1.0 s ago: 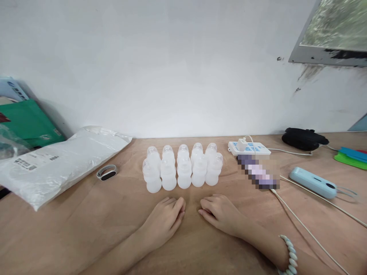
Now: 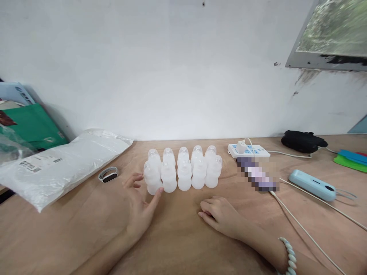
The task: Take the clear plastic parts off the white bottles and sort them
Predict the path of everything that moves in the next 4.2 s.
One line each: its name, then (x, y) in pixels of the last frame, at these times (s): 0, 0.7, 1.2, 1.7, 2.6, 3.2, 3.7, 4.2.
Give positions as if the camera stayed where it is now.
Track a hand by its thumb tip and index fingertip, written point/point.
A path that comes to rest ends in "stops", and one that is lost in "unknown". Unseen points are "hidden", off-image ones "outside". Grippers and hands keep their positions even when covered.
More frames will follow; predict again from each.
white plastic bottle: (154, 183) (175, 213) (187, 225) (190, 228) (189, 225) (186, 222) stops
clear dome cap: (150, 167) (199, 202) (215, 211) (217, 208) (232, 196) stops
clear screw ring: (152, 176) (190, 205) (205, 217) (207, 215) (204, 219) (203, 217) stops
left hand: (160, 185)/(143, 177) (176, 215)/(181, 197) (201, 240)/(199, 215) (200, 237)/(201, 216) (198, 233)/(196, 212) (199, 236)/(194, 208) stops
right hand: (201, 212)/(207, 219) (210, 199)/(202, 201) (208, 211)/(211, 214) (209, 201)/(214, 209) (201, 219)/(201, 212) (199, 226)/(197, 218) (202, 242)/(195, 206) (200, 230)/(195, 208)

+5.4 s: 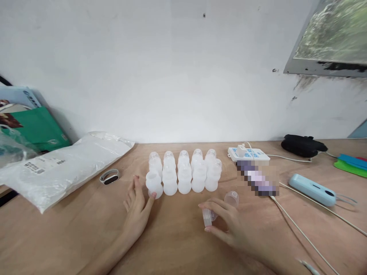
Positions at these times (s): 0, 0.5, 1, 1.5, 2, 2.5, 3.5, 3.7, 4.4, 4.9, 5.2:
clear screw ring: (207, 218) (201, 228) (198, 236) (199, 235) (197, 230) (195, 229) (196, 237) (197, 240) (215, 208) (218, 220) (218, 219)
clear silicone nipple: (214, 215) (209, 228) (206, 238) (206, 238) (203, 231) (200, 229) (203, 235) (203, 237) (189, 222) (185, 226) (184, 234)
left hand: (151, 189)/(138, 175) (199, 229)/(203, 230) (207, 236)/(198, 246) (203, 231)/(202, 243) (202, 223)/(204, 236) (201, 224)/(201, 236) (204, 232)/(195, 246) (206, 233)/(194, 246) (187, 215)/(184, 230) (183, 218)/(194, 214) (167, 208)/(177, 203)
right hand: (209, 227)/(198, 210) (200, 244)/(203, 231) (200, 251)/(199, 241) (201, 247)/(198, 237) (202, 235)/(198, 235) (203, 235)/(196, 236) (196, 253)/(192, 224) (195, 259)/(191, 232) (220, 214)/(212, 205) (219, 207)/(224, 217) (217, 211)/(225, 224)

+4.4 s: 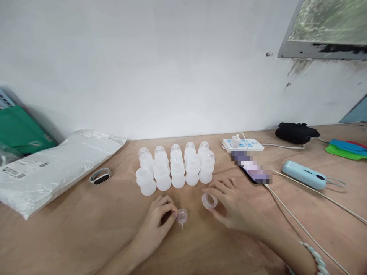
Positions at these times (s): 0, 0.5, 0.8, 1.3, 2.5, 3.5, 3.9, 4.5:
white plastic bottle: (148, 164) (148, 164) (148, 164) (148, 165) hidden (190, 217) (189, 214) (184, 213)
clear dome cap: (144, 153) (144, 153) (144, 153) (145, 154) (246, 184) (223, 186) stops
clear screw ring: (209, 201) (211, 212) stops
clear screw ring: (146, 159) (146, 159) (146, 159) (147, 160) hidden (204, 214) (200, 211) (204, 206)
clear silicone nipple: (182, 217) (177, 221) (175, 230) stops
left hand: (179, 209)/(177, 225) (175, 214)/(186, 208) (157, 205)/(168, 200) (148, 156)/(148, 155) unknown
right hand: (214, 206)/(205, 198) (212, 199)/(217, 209) (210, 203)/(218, 215) (212, 199)/(221, 213) (248, 184)/(239, 184) (200, 216)/(201, 212) (204, 215)/(199, 201) (215, 211)/(204, 211)

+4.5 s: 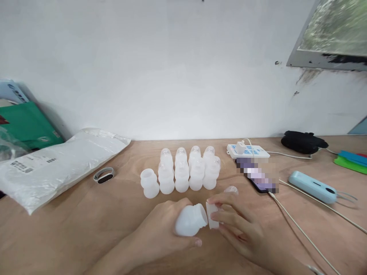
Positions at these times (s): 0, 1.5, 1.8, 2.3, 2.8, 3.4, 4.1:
white plastic bottle: (190, 220) (153, 163) stops
clear screw ring: (212, 214) (209, 211) (206, 217) (203, 222) (207, 234) (212, 194) (210, 215)
clear silicone nipple: hidden (219, 213) (215, 219) (213, 224) (217, 229) (180, 211) (175, 225)
left hand: (199, 244)/(191, 224) (155, 197)/(150, 194) (204, 214)/(203, 227) (212, 219)/(205, 234) (214, 227)/(204, 242) (180, 203)/(175, 213) (175, 213)/(170, 223)
right hand: (222, 220)/(211, 220) (212, 219)/(215, 207) (213, 229)/(208, 219) (210, 231)/(205, 226) (208, 248)/(202, 221) (224, 203)/(206, 194) (218, 213)/(199, 208)

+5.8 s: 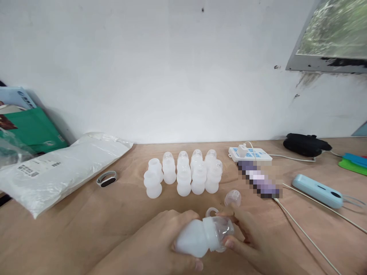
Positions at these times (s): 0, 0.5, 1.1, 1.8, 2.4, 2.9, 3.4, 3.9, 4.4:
white plastic bottle: (190, 238) (188, 235) (195, 226) (195, 241) (194, 238) (192, 236) (192, 235) (193, 233) hidden
clear dome cap: (225, 230) (221, 228) (223, 220) (224, 232) (227, 228) (223, 227) (224, 226) (223, 223) (239, 190)
clear screw ring: (211, 234) (207, 231) (210, 221) (212, 234) (213, 232) (210, 229) (210, 227) (210, 226) hidden
left hand: (201, 269)/(199, 243) (196, 263)/(195, 243) (190, 236)/(198, 214) (194, 260)/(197, 242) (204, 266)/(199, 247) (200, 260)/(196, 245) (202, 258)/(197, 241) (202, 255)/(198, 237) unknown
right hand: (223, 241)/(217, 224) (222, 240)/(215, 219) (222, 217)/(224, 223) (218, 249)/(209, 223) (222, 239)/(212, 228) (217, 236)/(210, 219) (217, 233)/(210, 219) (217, 227)/(210, 219) (233, 190)/(234, 182)

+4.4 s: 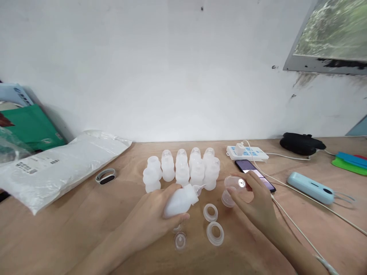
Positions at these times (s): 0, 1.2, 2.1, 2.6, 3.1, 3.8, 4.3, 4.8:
white plastic bottle: hidden (190, 227) (184, 234) (165, 196) (167, 181) stops
clear screw ring: hidden (208, 224) (213, 232) (217, 215) (215, 214) (210, 212) (196, 238) (195, 259)
clear silicone nipple: hidden hidden hidden hidden hidden hidden (204, 237) (206, 263)
right hand: (229, 186)/(230, 179) (208, 237)/(203, 218) (220, 233)/(215, 249) (227, 219)/(216, 218) (224, 220)/(213, 217) (217, 221)/(207, 212) (208, 249)/(202, 240) (202, 262)/(192, 253)

